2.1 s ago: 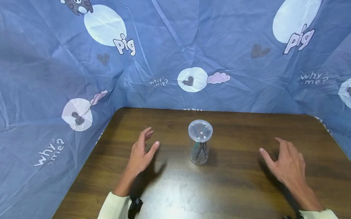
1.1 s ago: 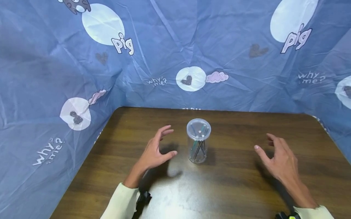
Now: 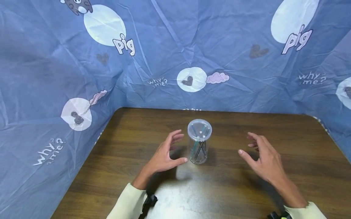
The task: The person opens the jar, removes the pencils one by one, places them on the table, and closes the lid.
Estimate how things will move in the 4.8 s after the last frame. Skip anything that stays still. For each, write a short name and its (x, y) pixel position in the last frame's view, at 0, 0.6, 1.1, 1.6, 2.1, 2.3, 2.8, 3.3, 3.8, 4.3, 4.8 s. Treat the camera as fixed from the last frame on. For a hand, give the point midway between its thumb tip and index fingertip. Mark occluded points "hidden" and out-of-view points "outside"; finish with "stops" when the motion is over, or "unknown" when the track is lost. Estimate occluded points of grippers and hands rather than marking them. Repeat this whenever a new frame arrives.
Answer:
left hand: (182, 143) (184, 142) (187, 143) (190, 144) (192, 143) (192, 143) (193, 143) (193, 143) (194, 143) (194, 143) (191, 141)
right hand: (239, 140) (226, 141) (220, 141) (217, 141) (213, 138) (210, 137) (206, 136) (202, 134) (201, 131) stops

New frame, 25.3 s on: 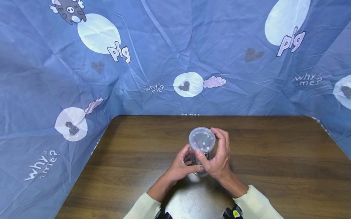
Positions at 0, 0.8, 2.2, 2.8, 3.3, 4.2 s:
translucent round jar lid: (202, 139) (206, 137) (224, 166) (215, 191) stops
right hand: (201, 137) (206, 134) (224, 163) (213, 188) (212, 188) (214, 186)

